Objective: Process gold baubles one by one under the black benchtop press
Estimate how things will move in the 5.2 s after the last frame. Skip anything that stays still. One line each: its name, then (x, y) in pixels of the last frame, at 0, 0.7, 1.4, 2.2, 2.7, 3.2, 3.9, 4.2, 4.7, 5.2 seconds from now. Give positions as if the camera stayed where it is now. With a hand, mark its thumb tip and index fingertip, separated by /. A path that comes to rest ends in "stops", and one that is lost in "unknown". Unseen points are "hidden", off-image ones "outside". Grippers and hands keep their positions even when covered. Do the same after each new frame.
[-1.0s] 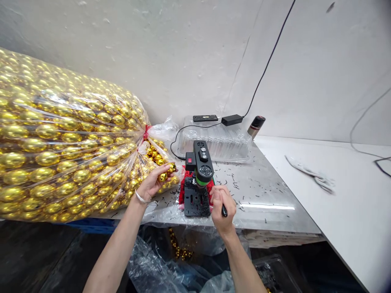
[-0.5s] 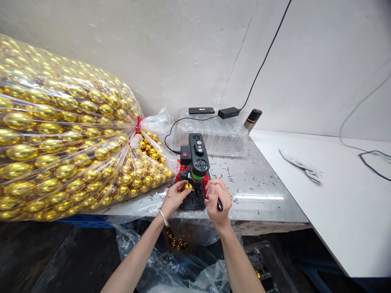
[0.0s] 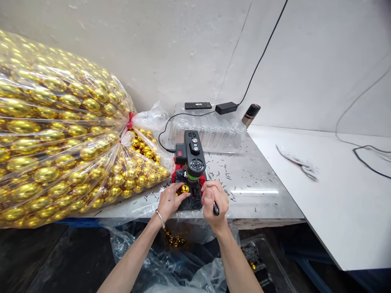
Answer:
gold bauble: hidden hidden hidden hidden (172, 211) (174, 188) (189, 189) (190, 188) (189, 188) (188, 236)
left hand: (188, 192)/(186, 185) (193, 190)/(189, 187) (194, 193)/(188, 189) (193, 196)/(189, 189) (168, 191)/(178, 197) (180, 187)/(178, 184) (192, 192)/(190, 183) (192, 192)/(190, 184) (192, 192)/(190, 183) (179, 203)/(180, 189)
right hand: (208, 191)/(205, 204) (208, 192)/(202, 202) (205, 199)/(199, 203) (211, 188)/(206, 200) (210, 189)/(205, 201) (209, 190)/(205, 203) (208, 192)/(203, 202) (206, 199)/(199, 203) (209, 195)/(202, 203) (212, 187)/(204, 199)

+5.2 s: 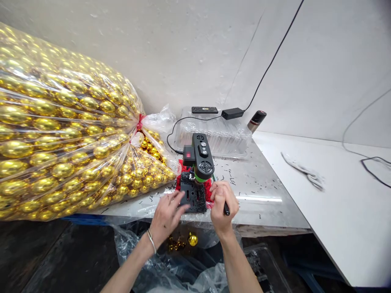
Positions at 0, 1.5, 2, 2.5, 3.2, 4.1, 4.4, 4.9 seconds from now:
gold bauble: hidden (165, 157) (182, 191) (192, 191) (195, 191) (194, 192) (188, 213) hidden
gold bauble: hidden hidden (173, 202) hidden hidden hidden (177, 218) (182, 219)
left hand: (184, 205)/(185, 191) (168, 159)/(169, 155) (181, 189)/(183, 180) (194, 193)/(191, 184) (197, 194)/(194, 187) (197, 195)/(194, 186) (193, 216)/(189, 208) (182, 218)/(184, 209)

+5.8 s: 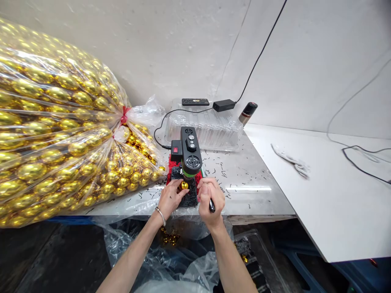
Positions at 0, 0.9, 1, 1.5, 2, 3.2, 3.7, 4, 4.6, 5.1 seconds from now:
gold bauble: (184, 186) (186, 185) (186, 186) (186, 223) hidden hidden hidden hidden hidden hidden
gold bauble: hidden hidden hidden hidden hidden hidden (151, 170) (171, 187) (182, 185) (186, 186)
gold bauble: hidden hidden hidden hidden hidden hidden (141, 184) (162, 199) (175, 190) hidden
left hand: (186, 189)/(185, 182) (188, 188)/(185, 182) (188, 187)/(185, 181) (168, 195)/(170, 185) (152, 154)/(147, 146) (161, 160)/(159, 158) (149, 171)/(155, 165) (169, 185)/(171, 178) (184, 188)/(182, 179) (187, 190)/(185, 181)

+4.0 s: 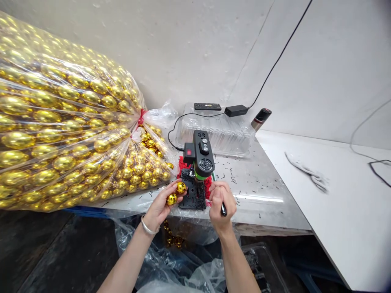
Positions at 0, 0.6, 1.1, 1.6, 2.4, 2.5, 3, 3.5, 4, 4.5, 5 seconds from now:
black press lever handle: (223, 210) (223, 210) (217, 214) (214, 214) (224, 207) (224, 208) (223, 209) (222, 210) (222, 212) (215, 214) (228, 204)
gold bauble: (181, 188) (191, 187) (195, 189) (195, 189) (187, 235) (187, 238) hidden hidden hidden hidden hidden
gold bauble: (172, 199) (184, 192) hidden hidden (172, 250) (173, 251) (181, 191) (191, 187) (195, 189) stops
left hand: (179, 186)/(181, 180) (193, 190)/(192, 182) (196, 192)/(194, 184) (196, 192)/(195, 184) (183, 225)/(186, 236) (179, 231)/(183, 236) (186, 191)/(183, 185) (194, 191)/(192, 183) stops
right hand: (216, 191)/(211, 203) (216, 192)/(211, 203) (213, 198)/(206, 204) (212, 201)/(204, 203) (219, 189)/(212, 202) (218, 190)/(211, 202) (217, 191)/(211, 203) (216, 193)/(210, 204) (215, 194)/(209, 202) (213, 201)/(204, 204) (220, 188)/(214, 199)

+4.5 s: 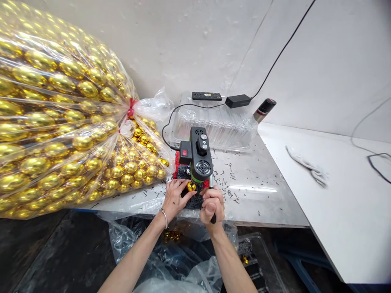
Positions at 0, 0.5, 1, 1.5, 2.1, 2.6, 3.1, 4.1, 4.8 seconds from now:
black press lever handle: (213, 218) (229, 211) (225, 213) (223, 214) (227, 212) (228, 212) (226, 214) (213, 218) (225, 216)
gold bauble: (192, 186) (191, 186) (180, 245) hidden hidden hidden hidden hidden hidden
gold bauble: hidden hidden hidden hidden (167, 176) (186, 185) (189, 187) (192, 187) (187, 224)
left hand: (194, 190)/(191, 183) (193, 190)/(192, 182) (169, 172)/(173, 166) (173, 154)/(171, 151) (165, 173)/(169, 169) (189, 187)/(186, 178) (192, 190)/(190, 181) (192, 191)/(189, 182) (190, 221)/(188, 223)
right hand: (211, 204)/(202, 206) (220, 192)/(212, 204) (218, 192)/(211, 206) (216, 194)/(210, 206) (218, 191)/(212, 205) (218, 191)/(212, 204) (217, 193)/(211, 205) (210, 204)/(202, 206) (219, 193)/(212, 207)

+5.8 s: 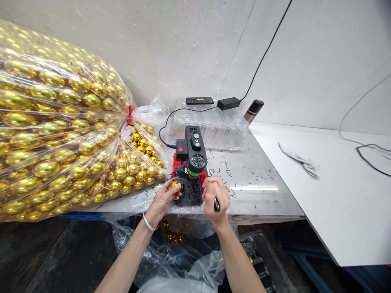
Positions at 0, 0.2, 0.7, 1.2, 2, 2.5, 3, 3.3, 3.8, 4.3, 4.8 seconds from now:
gold bauble: (176, 186) (182, 183) (190, 185) (190, 184) (182, 238) hidden hidden hidden hidden hidden hidden
gold bauble: hidden hidden hidden hidden hidden hidden hidden (157, 149) (165, 191) (173, 193) (178, 187)
gold bauble: hidden hidden hidden hidden hidden hidden hidden hidden (155, 201) (165, 207) (172, 201)
left hand: (181, 185)/(179, 180) (188, 184)/(185, 179) (191, 188)/(190, 180) (192, 188)/(190, 180) (177, 204)/(178, 192) unknown
right hand: (210, 187)/(205, 200) (209, 187)/(204, 199) (209, 188)/(203, 198) (207, 195)/(200, 199) (209, 187)/(203, 197) stops

